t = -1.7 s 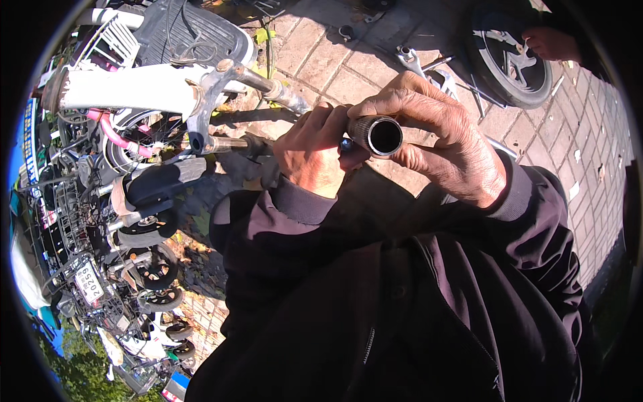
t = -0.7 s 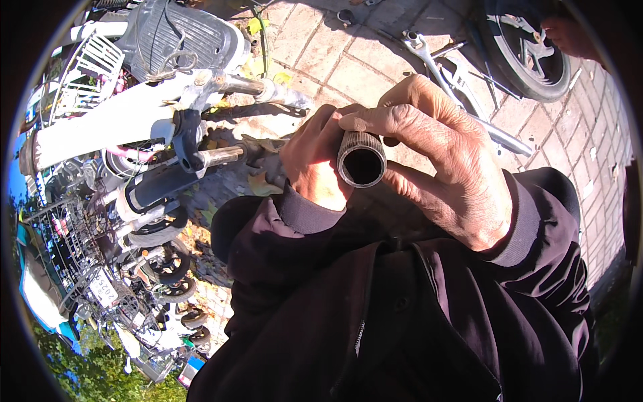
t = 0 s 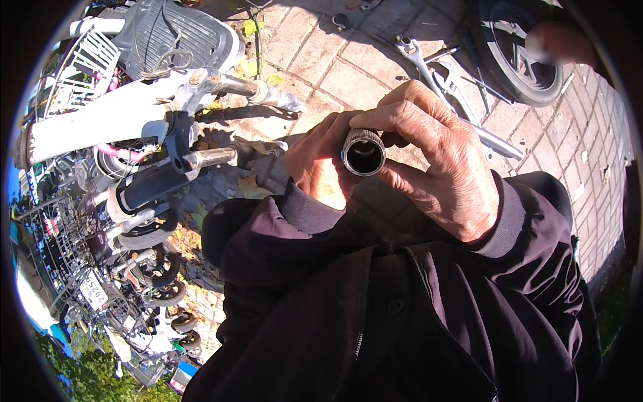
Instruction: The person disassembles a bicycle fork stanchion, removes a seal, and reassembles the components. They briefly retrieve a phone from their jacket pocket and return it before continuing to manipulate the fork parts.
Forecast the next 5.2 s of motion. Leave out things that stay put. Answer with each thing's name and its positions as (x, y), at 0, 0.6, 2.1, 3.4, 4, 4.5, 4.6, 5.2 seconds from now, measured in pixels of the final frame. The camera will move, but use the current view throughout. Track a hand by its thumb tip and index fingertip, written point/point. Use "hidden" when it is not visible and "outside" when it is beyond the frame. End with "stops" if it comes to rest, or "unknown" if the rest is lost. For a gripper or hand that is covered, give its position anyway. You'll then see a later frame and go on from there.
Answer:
rusty knurled metal tube: (363, 152) (369, 156) (377, 151) (382, 118) (397, 105) (399, 100) (397, 101) (344, 96)
long silver hex-head bolt: hidden (345, 153) (354, 152) (360, 139) (373, 139) (378, 137) (374, 137) (344, 120)
left hand: (378, 156)/(363, 124) (377, 145)/(367, 118) (380, 144)/(372, 111) (386, 138)/(379, 114) (390, 138)/(381, 122) (396, 141)/(384, 122) (394, 141)/(383, 119) (367, 112)/(363, 103)
right hand: (383, 170)/(360, 126) (382, 175)/(360, 128) (385, 168)/(361, 122) (381, 153)/(370, 91) (392, 145)/(379, 126) (411, 126)/(400, 115) (408, 117)/(393, 106) (364, 114)/(355, 137)

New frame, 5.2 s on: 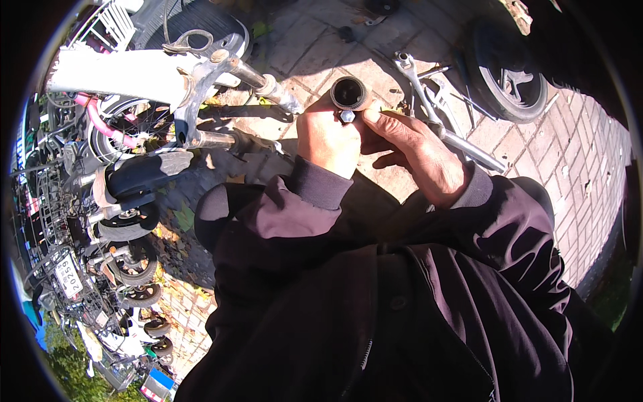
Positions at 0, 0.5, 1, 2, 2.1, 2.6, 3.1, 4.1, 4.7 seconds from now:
rusty knurled metal tube: (349, 94) (370, 108) (384, 113) (376, 118) (377, 118) (382, 113) (381, 119) (390, 134) (389, 133)
long silver hex-head bolt: (347, 117) hidden hidden hidden hidden hidden hidden (438, 126) (422, 125)
left hand: (368, 111)/(365, 102) (362, 103)/(371, 93) (382, 115)/(380, 96) (384, 106)/(378, 93) (384, 108)/(379, 94) (385, 116)/(380, 101) (377, 138)/(380, 109) (388, 146)/(387, 122) (388, 146)/(383, 118)
right hand: (372, 104)/(356, 131) (365, 117)/(355, 124) (373, 120)/(366, 121) (373, 119)/(372, 114) (373, 119)/(370, 114) (377, 121)/(377, 122) (382, 134)/(375, 131) (456, 146)/(441, 124) (425, 137)/(419, 119)

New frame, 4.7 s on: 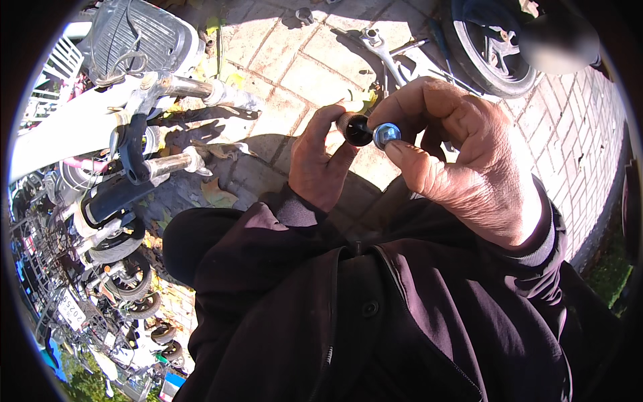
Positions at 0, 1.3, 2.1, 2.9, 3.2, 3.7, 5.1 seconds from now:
left hand: (356, 143)/(346, 112) (361, 143)/(348, 110) (358, 143)/(347, 108) (358, 143)/(342, 106) (359, 143)/(343, 107) (362, 141)/(345, 111) (367, 132)/(353, 110)
right hand: (384, 154)/(380, 124) (394, 152)/(393, 120) (388, 153)/(391, 126) (387, 149)/(395, 121) (380, 152)/(396, 121) (388, 142)/(384, 119) (361, 120)/(384, 108)

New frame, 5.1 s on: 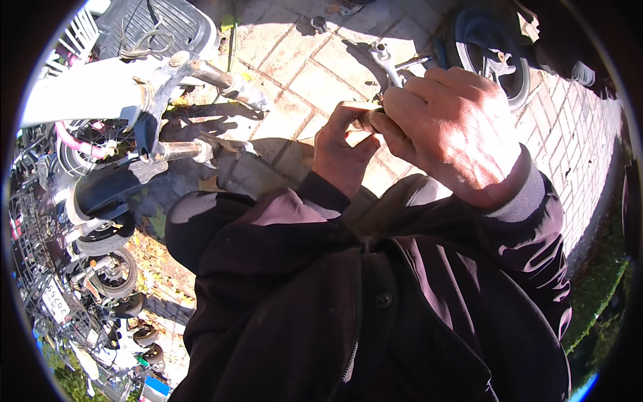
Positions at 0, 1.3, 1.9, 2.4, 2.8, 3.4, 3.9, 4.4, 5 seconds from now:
rusty knurled metal tube: (366, 121) (380, 121) (385, 112) (379, 123) (379, 118) (375, 118) (372, 117) (376, 117) (377, 114)
left hand: (377, 137)/(366, 115) (382, 135)/(377, 121) (383, 133)/(379, 108) (383, 139)/(376, 111) (377, 136)/(373, 109) (371, 132)/(369, 109) stops
right hand: (385, 121)/(407, 111) (394, 118)/(436, 113) (401, 118)/(410, 95) (396, 125)/(439, 124) (405, 126)/(421, 105) (398, 112)/(430, 109) (409, 126)/(435, 115) (413, 124)/(437, 114) (399, 119)/(423, 103)

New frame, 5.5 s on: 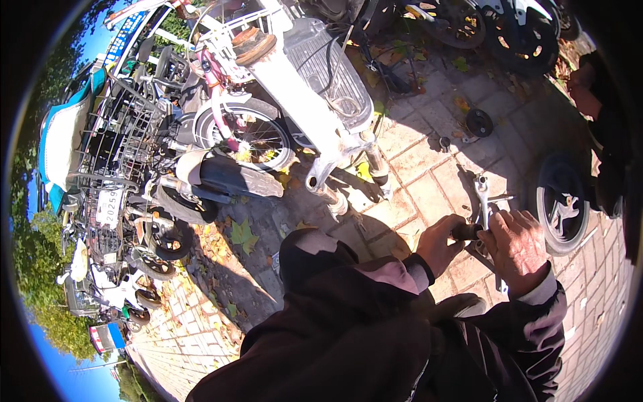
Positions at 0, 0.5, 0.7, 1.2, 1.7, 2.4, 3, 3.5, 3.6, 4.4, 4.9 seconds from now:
rusty knurled metal tube: (465, 232) (463, 229) (463, 227) (460, 226) (460, 229) (460, 226) (460, 226) (460, 226) (463, 223) (460, 225) (461, 208)
long silver hex-head bolt: hidden hidden hidden hidden hidden hidden hidden hidden (488, 217) (473, 199) (465, 189)
left hand: (461, 244)/(462, 222) (462, 239)/(463, 221) (464, 236)/(463, 219) (462, 238)/(461, 222) (462, 238)/(460, 223) (459, 237)/(460, 222) (465, 236)/(463, 219) (464, 238)/(462, 221) (466, 236)/(463, 218) (466, 237)/(463, 219) (468, 227)/(463, 210)
right hand: (487, 234)/(496, 226) (483, 228)/(496, 223) (481, 229)/(494, 223) (476, 227)/(496, 217) (478, 233)/(495, 219) (475, 228)/(491, 214) (483, 225)/(501, 218) (485, 220)/(501, 212) (481, 223)/(494, 212) (481, 221)/(497, 210) (498, 212)/(514, 189)

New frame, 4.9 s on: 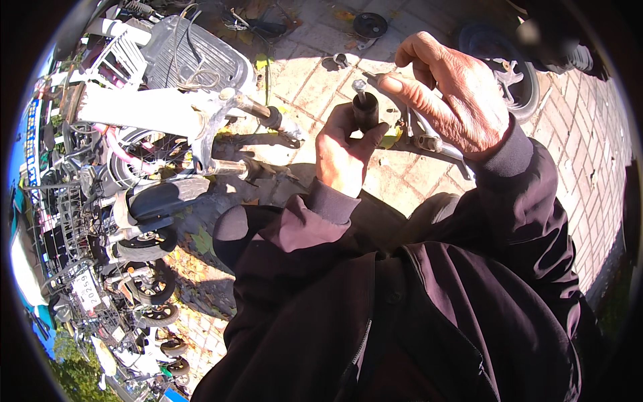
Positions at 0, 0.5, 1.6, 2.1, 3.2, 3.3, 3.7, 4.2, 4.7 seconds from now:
rusty knurled metal tube: (366, 112) (136, 78) hidden hidden (45, 94) (50, 94) (49, 102) (60, 87) (66, 68)
left hand: (384, 127)/(370, 113) (139, 78)/(147, 42) unknown
right hand: (385, 91)/(408, 60) (361, 131)/(360, 102) (367, 137)/(365, 107) (370, 142)/(363, 109) (376, 147)/(369, 117) (376, 147)/(368, 117) (374, 148)/(371, 121) (256, 49)/(282, 13) unknown

